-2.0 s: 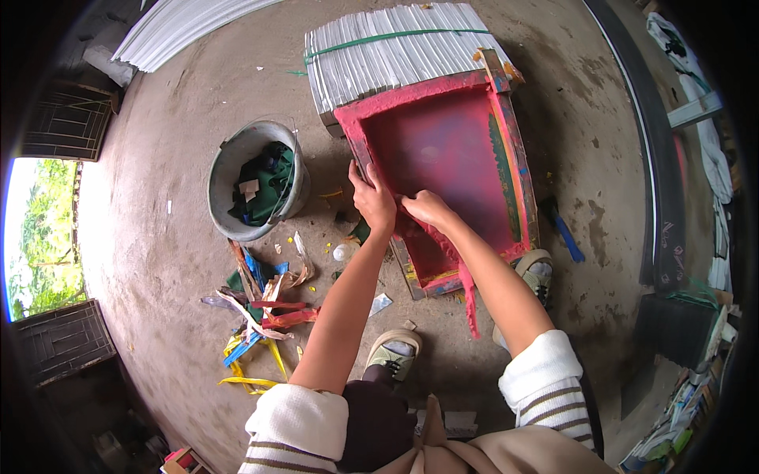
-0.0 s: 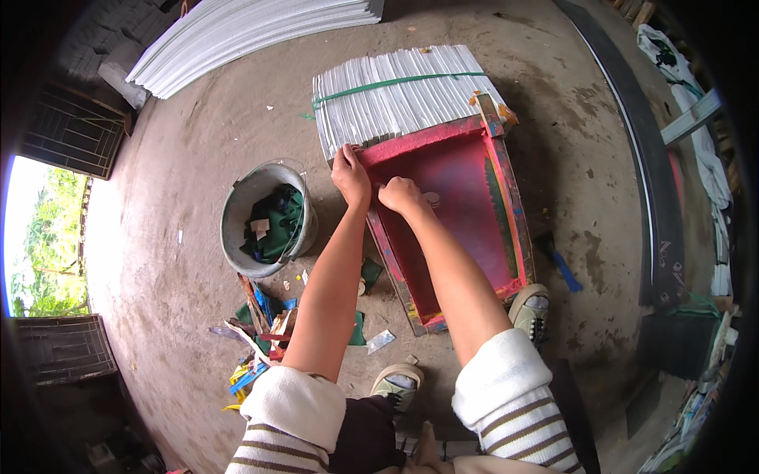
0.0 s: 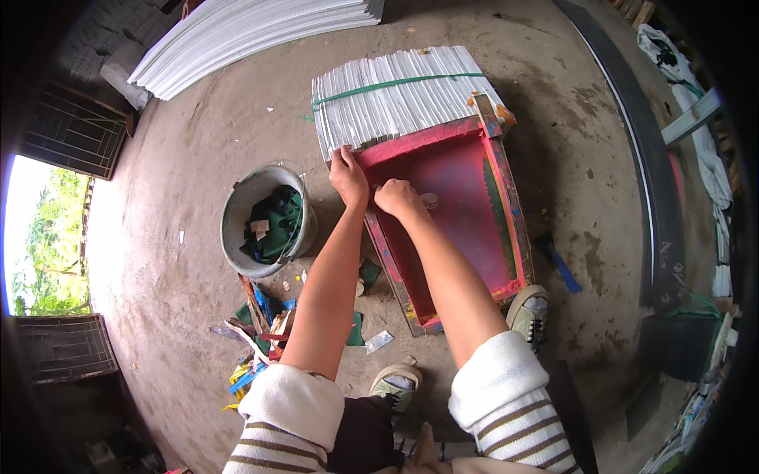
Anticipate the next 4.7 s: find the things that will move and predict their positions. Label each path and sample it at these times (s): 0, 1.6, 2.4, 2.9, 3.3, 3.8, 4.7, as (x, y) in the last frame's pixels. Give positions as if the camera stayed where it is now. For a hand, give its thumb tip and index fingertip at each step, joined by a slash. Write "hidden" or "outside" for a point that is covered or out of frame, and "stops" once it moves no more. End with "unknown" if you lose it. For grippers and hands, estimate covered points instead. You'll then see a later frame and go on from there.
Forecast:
long pink-red tape strip: hidden (457, 222) (430, 236) (494, 317) (500, 297) (546, 294) (204, 246)
left hand: (344, 147)/(347, 150) (337, 149)/(344, 153) (339, 142)/(346, 150) (342, 145)/(342, 143) (361, 166)/(355, 166) (354, 241)/(356, 227) (163, 319)/(173, 313)
right hand: (380, 189)/(388, 193) (389, 186)/(393, 175) (372, 183)/(374, 183) (472, 227)/(470, 239) (492, 183)/(480, 203) unknown

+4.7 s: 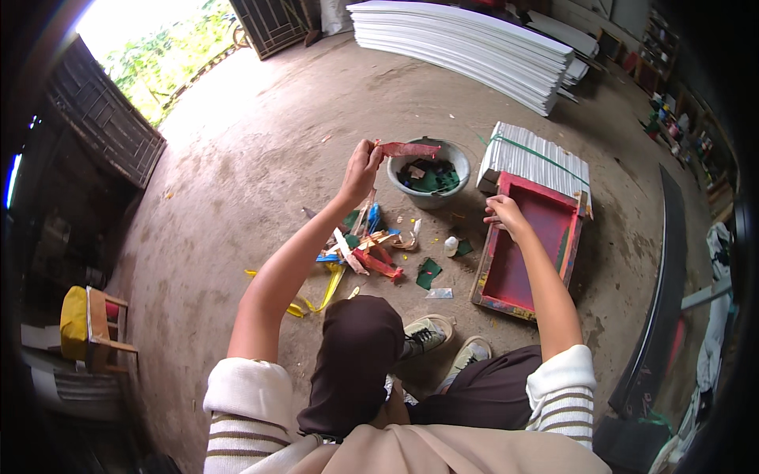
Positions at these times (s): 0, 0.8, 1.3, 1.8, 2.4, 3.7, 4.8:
long pink-red tape strip: (394, 149) (345, 202) stops
left hand: (379, 147)/(378, 154) (393, 242)/(388, 241) (479, 265)/(487, 254) (474, 252)/(492, 249) (475, 258)/(492, 259) (480, 261)/(490, 261) (499, 185)/(491, 177)
right hand: (485, 201)/(484, 203) (416, 253)/(416, 248) (528, 290)/(526, 289) (493, 279)/(500, 277) (497, 281)/(504, 277) (473, 300)/(477, 299) (518, 250)/(520, 248)

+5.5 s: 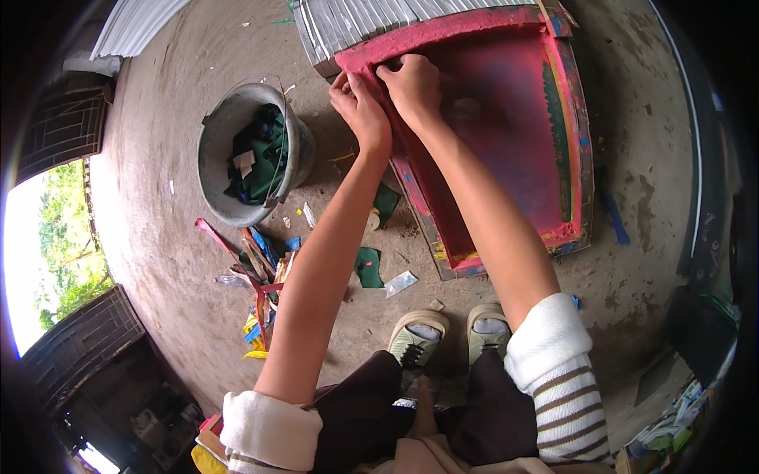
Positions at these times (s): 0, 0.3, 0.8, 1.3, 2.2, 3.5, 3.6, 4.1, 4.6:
right hand: (377, 70)/(393, 74) (372, 67)/(395, 73) (380, 69)/(390, 77) (375, 68)/(395, 73) (388, 67)/(399, 68) (377, 68)/(400, 76) (386, 64)/(407, 74) (386, 70)/(400, 70) (410, 72)/(417, 70)

